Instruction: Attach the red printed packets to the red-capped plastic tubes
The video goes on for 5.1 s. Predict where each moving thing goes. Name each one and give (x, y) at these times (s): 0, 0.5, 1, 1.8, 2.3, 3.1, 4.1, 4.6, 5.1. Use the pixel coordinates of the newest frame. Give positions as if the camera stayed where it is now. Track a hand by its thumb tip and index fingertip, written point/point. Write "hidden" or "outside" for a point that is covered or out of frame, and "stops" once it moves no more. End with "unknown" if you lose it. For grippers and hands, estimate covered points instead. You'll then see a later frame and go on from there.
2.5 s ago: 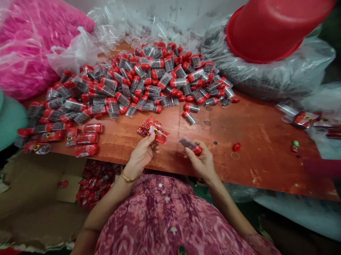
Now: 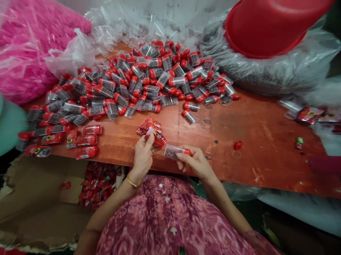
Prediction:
red-capped clear tube: (177, 152) (178, 152) (177, 150) (179, 153) (178, 152) (159, 141) (134, 140) hidden hidden
red printed packet: (158, 138) (160, 141) (159, 139) (160, 142) (164, 147) (154, 138) (132, 140) hidden hidden
tube in red printed wrapper: (87, 140) (87, 140) (87, 140) (87, 140) (87, 140) (87, 140) (87, 140) (99, 139) hidden
left hand: (155, 134)/(154, 136) (160, 137)/(158, 137) (159, 136)/(157, 137) (160, 138)/(159, 138) (164, 142)/(162, 144) (164, 138)/(163, 138) (139, 144)/(140, 143) (103, 135)/(90, 123) unknown
right hand: (174, 154)/(176, 157) (174, 155)/(176, 156) (174, 151)/(178, 156) (178, 154)/(179, 158) (177, 152)/(177, 156) (167, 143)/(164, 148) (147, 151)/(143, 142) (155, 154)/(150, 152) (181, 130)/(178, 128)

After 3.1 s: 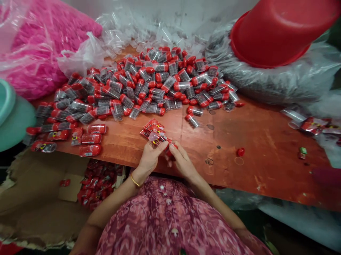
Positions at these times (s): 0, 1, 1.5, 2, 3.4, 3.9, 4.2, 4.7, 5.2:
red-capped clear tube: (163, 143) (137, 141) hidden hidden hidden hidden hidden hidden hidden
red printed packet: (158, 140) (136, 140) hidden hidden hidden hidden hidden hidden hidden
red-capped clear tube: (192, 121) (192, 121) (192, 121) (192, 121) (192, 121) (192, 121) (191, 120) (188, 132) (180, 145)
tube in red printed wrapper: (91, 139) (91, 139) (103, 138) hidden hidden hidden hidden hidden hidden
left hand: (168, 140)/(167, 140) (142, 145)/(143, 144) (108, 134)/(96, 122) unknown
right hand: (170, 145)/(167, 151) (150, 152)/(146, 143) (157, 155)/(153, 153) (184, 133)/(181, 131) (166, 133)/(163, 137) (170, 131)/(166, 135) (182, 123)/(184, 120) (188, 136)/(188, 128) (183, 149)/(180, 141)

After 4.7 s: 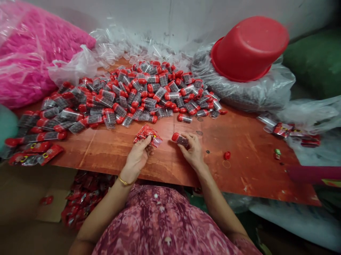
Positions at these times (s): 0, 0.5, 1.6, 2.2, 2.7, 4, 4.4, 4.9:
red-capped clear tube: (180, 139) (173, 152) (160, 145) (149, 143) hidden (90, 137) stops
red printed packet: (153, 140) (152, 142) (150, 140) (144, 142) hidden (89, 137) stops
red-capped clear tube: (184, 118) (184, 118) (184, 118) (184, 118) (185, 119) hidden (174, 133) (177, 138)
red printed packet: hidden hidden hidden hidden hidden (155, 127) (154, 140) (152, 139)
left hand: (153, 135)/(150, 139) (154, 139)/(151, 143) (162, 143)/(157, 141) (158, 146)/(156, 145) unknown
right hand: (180, 143)/(180, 135) (175, 156)/(172, 148) (163, 150)/(162, 138) (157, 150)/(157, 152) (170, 124)/(170, 123) (159, 129)/(159, 134) (159, 139)/(159, 146) (180, 139)/(175, 137)

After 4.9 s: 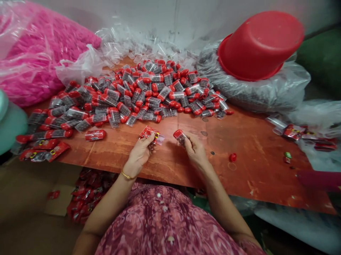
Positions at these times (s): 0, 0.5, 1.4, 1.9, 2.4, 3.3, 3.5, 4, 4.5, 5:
red-capped clear tube: (181, 137) (172, 152) (163, 148) (158, 143) (161, 142) (155, 144) (153, 143) (152, 145) (152, 145) (138, 150)
red printed packet: (156, 138) (158, 142) (154, 140) (150, 137) (157, 133) (150, 138) (146, 136) (146, 140) (147, 141) (138, 149)
left hand: (157, 132)/(155, 137) (161, 138)/(157, 142) (155, 136)/(158, 139) (161, 140)/(162, 139) (164, 141)/(167, 142) (159, 141)/(161, 139) (152, 141)/(161, 139) (158, 141)/(159, 140) (158, 144)/(159, 147) (147, 154)/(150, 158)
right hand: (184, 138)/(178, 137) (176, 149)/(171, 153) (165, 147)/(165, 145) (164, 148)/(165, 145) (169, 144)/(168, 143) (161, 149)/(161, 149) (160, 148)/(160, 149) (157, 151)/(158, 150) (156, 154)/(161, 153) (142, 161)/(153, 151)

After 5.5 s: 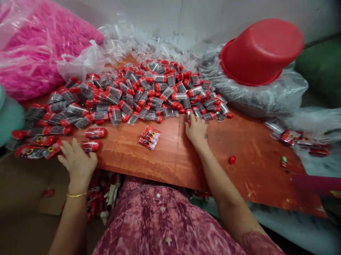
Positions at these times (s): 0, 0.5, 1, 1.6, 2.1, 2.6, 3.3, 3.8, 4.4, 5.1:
red-capped clear tube: (190, 115) (173, 136) (174, 136) (174, 136) (171, 140) (173, 140) (169, 149) (165, 144) (155, 141) (111, 141)
red printed packet: hidden hidden (156, 133) (156, 139) (154, 138) (154, 138) (158, 142) (157, 138) (149, 137) (111, 141)
left hand: (96, 149)/(79, 138) (156, 136)/(155, 133) (155, 135)/(156, 129) (159, 140)/(157, 142) (153, 134)/(151, 137) (154, 133)/(153, 137) (163, 139)/(160, 142) (166, 144)/(162, 143) (160, 140)/(158, 138) (126, 145)/(121, 148)
right hand: (187, 122)/(190, 114) (169, 137)/(170, 132) (158, 129)/(157, 132) (158, 140)/(157, 149) (180, 138)/(169, 132) (177, 144)/(175, 143) (177, 147)/(171, 148) (171, 144)/(167, 143) (161, 145)/(160, 144) (169, 116)/(171, 113)

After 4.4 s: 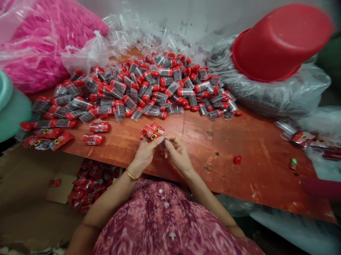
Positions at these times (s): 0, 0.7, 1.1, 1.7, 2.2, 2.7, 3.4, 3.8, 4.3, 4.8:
red-capped clear tube: (93, 140) (93, 140) (76, 140) (79, 140) stops
red printed packet: (92, 140) (92, 140) (75, 140) (78, 140) stops
red-capped clear tube: (159, 137) (114, 135) (107, 137) stops
red printed packet: (153, 133) (114, 136) (106, 137) stops
red-capped clear tube: hidden hidden (189, 109) (186, 128) (186, 128) (187, 129) (176, 144) (176, 146) (173, 143) (167, 139)
red printed packet: hidden hidden hidden hidden (164, 126) (159, 127) (163, 133) (161, 132) (164, 134) (159, 131)
left hand: (164, 136)/(162, 134) (129, 140)/(124, 143) (112, 140)/(102, 125) (159, 133)/(159, 130) (163, 129)/(162, 132) (163, 126)/(158, 133) (166, 133)/(162, 138) (163, 131)/(162, 135) (170, 135)/(166, 135) (165, 131)/(164, 135)
right hand: (165, 142)/(164, 140) (174, 113)/(175, 109) (189, 117)/(187, 109) (169, 133)/(169, 131) (170, 128)/(171, 137) (182, 131)/(187, 125) (178, 142)/(174, 144) (178, 147)/(173, 148) (176, 143)/(170, 144) (171, 139)/(166, 138)

